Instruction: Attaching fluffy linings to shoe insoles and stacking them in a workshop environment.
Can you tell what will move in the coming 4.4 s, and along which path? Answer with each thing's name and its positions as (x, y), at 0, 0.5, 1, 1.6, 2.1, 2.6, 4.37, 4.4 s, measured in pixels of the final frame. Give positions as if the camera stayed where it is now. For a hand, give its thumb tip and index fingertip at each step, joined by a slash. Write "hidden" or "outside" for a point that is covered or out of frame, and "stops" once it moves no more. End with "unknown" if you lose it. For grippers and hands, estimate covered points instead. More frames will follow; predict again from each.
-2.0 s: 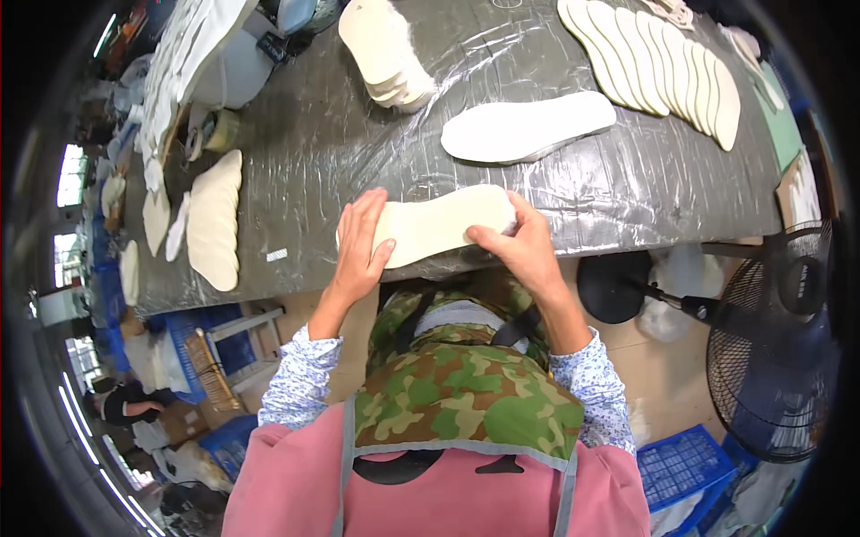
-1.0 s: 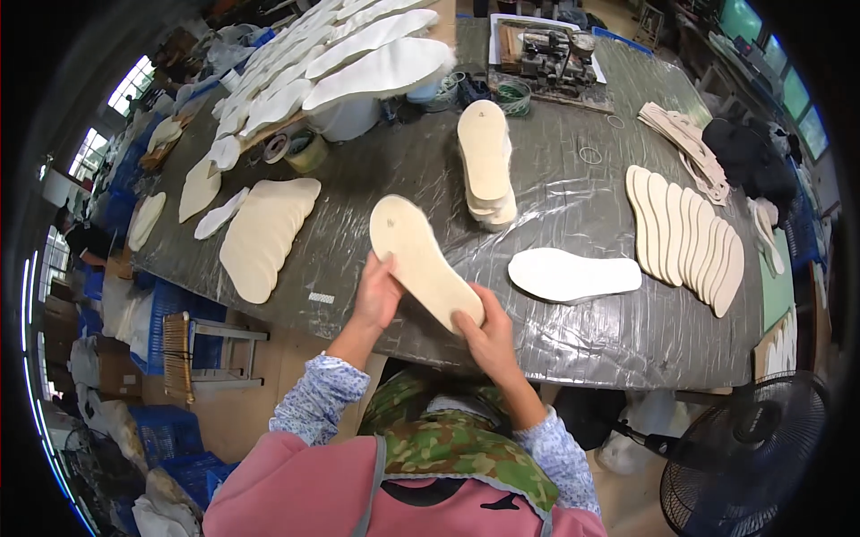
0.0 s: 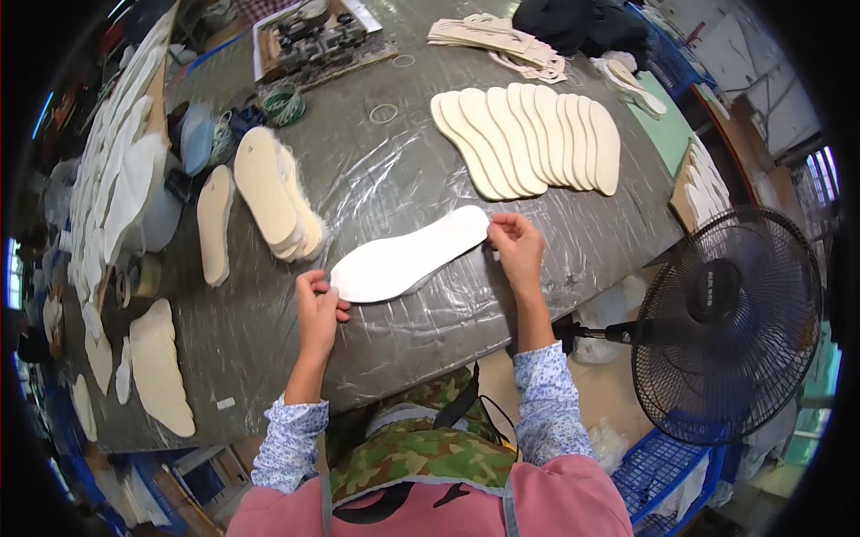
white fluffy insole lining: (408, 256) (390, 294) (356, 341) stops
flat beige insole: (606, 148) (606, 148) (604, 140) (599, 179) (608, 208) (364, 381) (358, 341) (358, 341)
fanned row of beige insoles: (524, 140) (524, 140) (521, 137) (511, 159) (480, 162) stops
left hand: (333, 291)/(323, 274) (311, 323)/(312, 308) (297, 344)/(291, 310) (523, 240)/(540, 220) (465, 182)/(490, 177) (288, 400)/(293, 386) (278, 371)/(275, 354) (278, 371)/(275, 354)
right hand: (492, 225)/(491, 222) (599, 190)/(608, 169) (606, 177)/(606, 174) (618, 201)/(619, 203) (714, 269)/(711, 247) (465, 355)/(463, 343) (454, 333)/(464, 317) (453, 333)/(463, 317)

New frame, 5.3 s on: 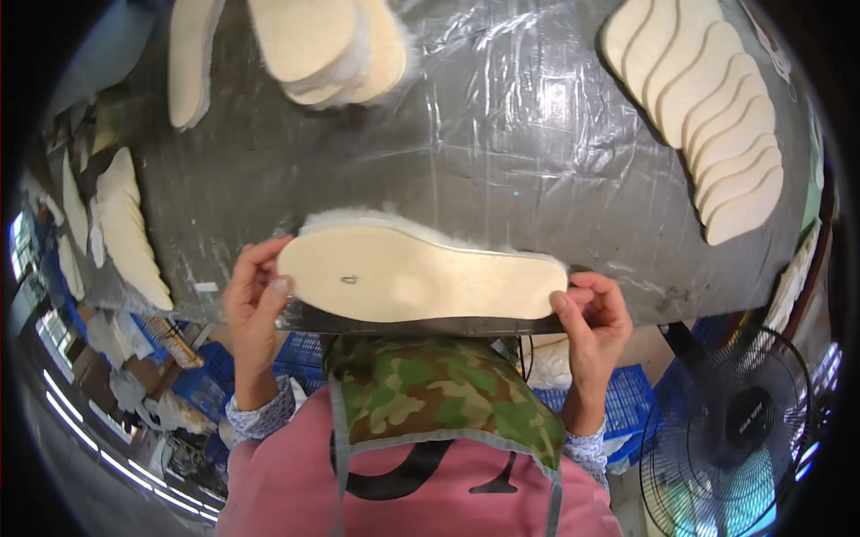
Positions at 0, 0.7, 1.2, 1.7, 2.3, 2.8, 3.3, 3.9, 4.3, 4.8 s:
white fluffy insole lining: (417, 232) (417, 232) hidden hidden hidden hidden hidden (373, 285) (320, 202) (328, 208)
flat beige insole: (419, 278) (427, 267) (439, 263) (396, 266) (399, 263) (422, 259) (400, 285) (372, 322) (323, 272) (328, 279)
left hand: (285, 280)/(284, 242) (301, 262)/(306, 221) (314, 259)/(308, 219) (325, 257)/(307, 224) (320, 255)/(307, 228) (373, 299)/(376, 265) (333, 283)/(290, 226) (345, 345)/(324, 322) (228, 289)/(225, 261) (224, 277)/(203, 244)
right hand: (555, 295)/(574, 276) (568, 289)/(579, 278) (573, 286)/(584, 279) (577, 291)/(609, 282) (407, 304)/(385, 222) (401, 299)/(391, 219) (390, 296)/(390, 220) (371, 348)/(354, 327) (428, 302)/(443, 261) (422, 330)/(422, 294)

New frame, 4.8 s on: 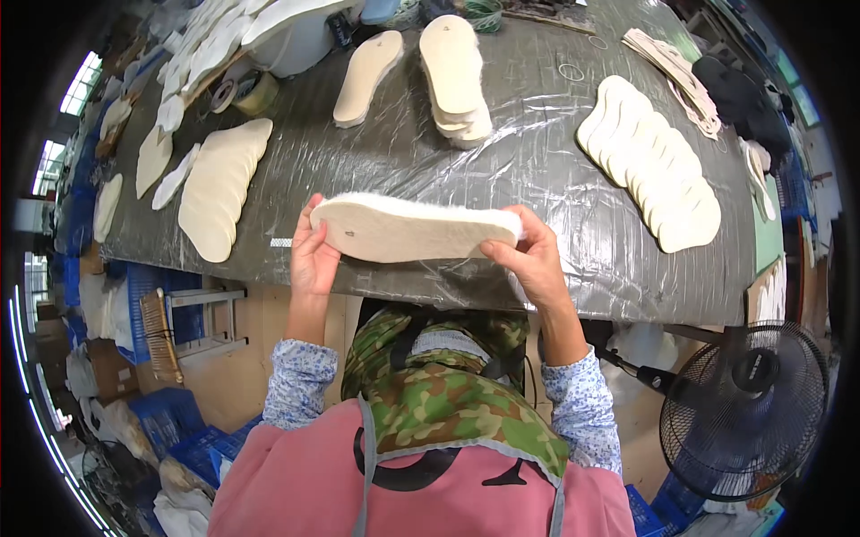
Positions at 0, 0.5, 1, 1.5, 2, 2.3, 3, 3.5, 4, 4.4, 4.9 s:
white fluffy insole lining: (417, 207) (416, 212) (415, 217) (415, 222) (415, 251) (416, 249) hidden hidden hidden hidden hidden
flat beige insole: (414, 234) (437, 222) (414, 224) (418, 236) (419, 252) (420, 251) (349, 52) (365, 79) (361, 86) stops
left hand: (323, 223)/(317, 195) (368, 225)/(365, 192) (403, 212)/(408, 179) (348, 249)/(357, 207) (343, 233)/(353, 204) (341, 199)/(358, 185) (330, 95)/(322, 67) (360, 139)/(346, 113) (238, 270)/(237, 256) (333, 245)/(335, 222) (353, 254)/(356, 232)
right hand: (484, 245)/(487, 223) (523, 206)/(527, 182) (444, 221)/(446, 178) (457, 238)/(454, 216) (444, 269)/(446, 237) (439, 255)/(439, 240) (448, 192)/(448, 175) (580, 254)/(575, 243) (562, 248)/(559, 261) (577, 258)/(577, 268) (602, 270)/(597, 273)

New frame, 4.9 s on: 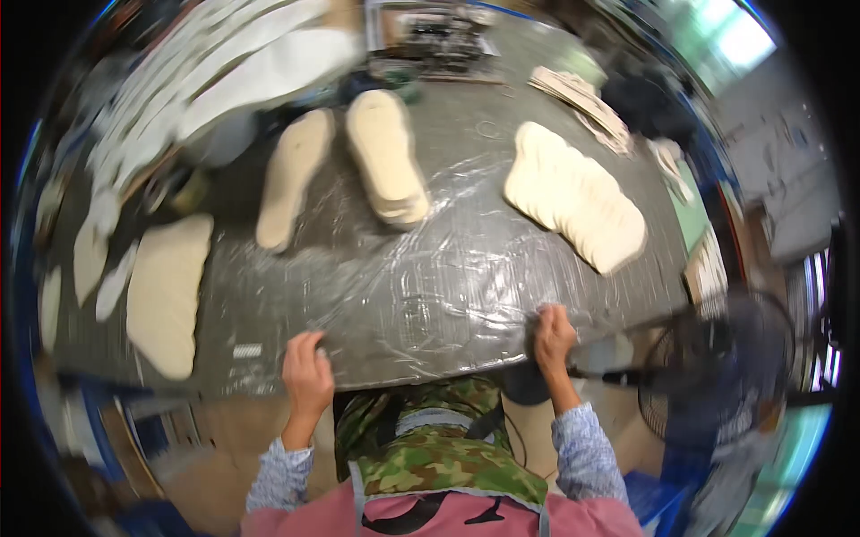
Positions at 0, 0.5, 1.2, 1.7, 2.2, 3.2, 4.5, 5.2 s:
flat beige insole: (293, 177) (293, 177) (293, 177) (223, 166) (259, 254) (276, 268) (318, 243) hidden
stack of fluffy-lined insoles: (387, 157) (387, 157) (387, 157) (387, 157) (387, 157) (387, 157) (307, 205) (307, 278)
left hand: (312, 358)/(310, 337) (330, 363)/(326, 346) (274, 331)/(272, 315) (214, 177)/(219, 173) (237, 270)/(246, 251) (265, 287)/(255, 272) (307, 260)/(319, 249) (211, 252)/(214, 232)
right hand: (544, 306)/(539, 309) (567, 295)/(564, 292) (535, 310)/(536, 313) (559, 465)/(559, 465) (497, 512)/(506, 511) (287, 277)/(301, 253) (329, 254)/(322, 202) (353, 323)/(314, 232)

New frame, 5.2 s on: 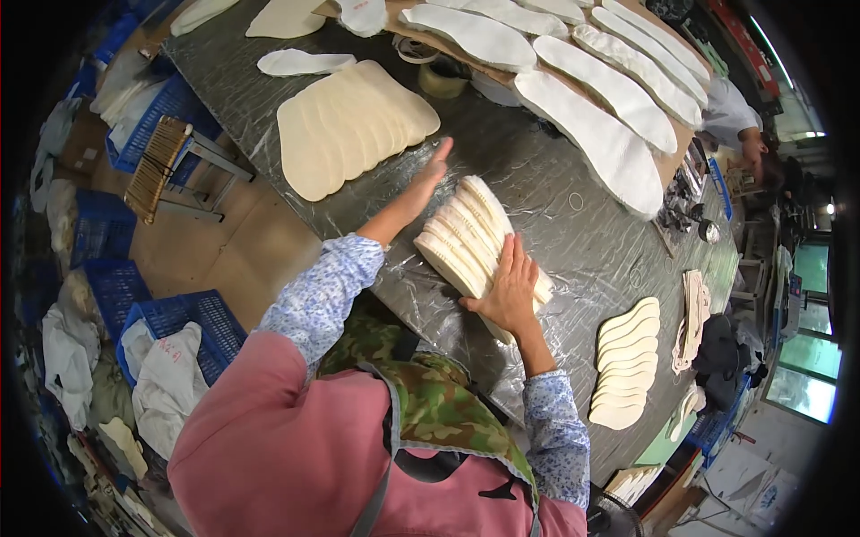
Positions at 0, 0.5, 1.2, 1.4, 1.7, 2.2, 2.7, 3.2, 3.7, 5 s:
stack of fluffy-lined insoles: (477, 248) (486, 263) (486, 263) (467, 246) (252, 161) (178, 147) (189, 66) (207, 51) (213, 45) (226, 30)
left hand: (449, 165)/(454, 146) (470, 215)/(478, 194) (414, 204)/(432, 187) (343, 191)/(373, 175) (245, 165)/(271, 151) (172, 154)/(188, 136) (159, 79)/(166, 68) (181, 62)/(184, 61) (187, 29)/(192, 20) (191, 26)/(198, 15)
right hand: (468, 301)/(515, 236) (481, 299)/(515, 240) (478, 296)/(508, 257) (434, 283)/(465, 250) (239, 201)/(269, 139) (180, 169)/(188, 117) (203, 91)/(211, 53) (213, 74)/(223, 41) (207, 57)/(228, 31) (214, 32)/(230, 35)

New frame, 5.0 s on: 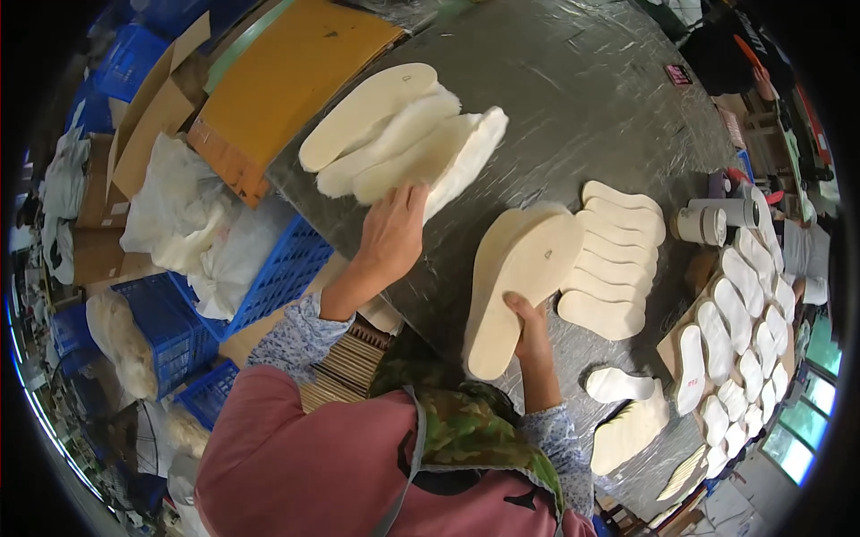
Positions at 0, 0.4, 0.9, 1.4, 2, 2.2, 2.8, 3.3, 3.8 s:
stack of fluffy-lined insoles: (520, 282) (521, 274) (519, 273) (518, 278) (514, 274) (501, 269) (498, 246) (500, 256) (502, 260)
beige insole with fluffy lining: (460, 164) (480, 219) (462, 203) (455, 228) (524, 271) (516, 265) (520, 220) (525, 216) hidden
beige insole with fluffy lining: (410, 164) (410, 164) (410, 164) (410, 164) (410, 164) (423, 161) (559, 276) (538, 288) hidden
beige insole with fluffy lining: (390, 141) (390, 141) (390, 141) (390, 141) (390, 141) (390, 141) (390, 141) (394, 145) (527, 242)
left hand: (411, 215)/(423, 189) (458, 265)/(451, 237) (443, 200)/(445, 185) (436, 228)/(440, 212) (490, 241)/(484, 220) (415, 181)/(411, 151) (516, 317)/(536, 267) (378, 166)/(377, 133) (485, 280)/(498, 218)
right hand: (510, 297)/(511, 273) (510, 281)/(504, 262) (515, 282)/(506, 263) (514, 286)/(518, 271) (517, 279)/(516, 254) (506, 273)/(507, 250) (533, 271)/(523, 251) (526, 276)/(542, 263) (528, 266)/(532, 255)

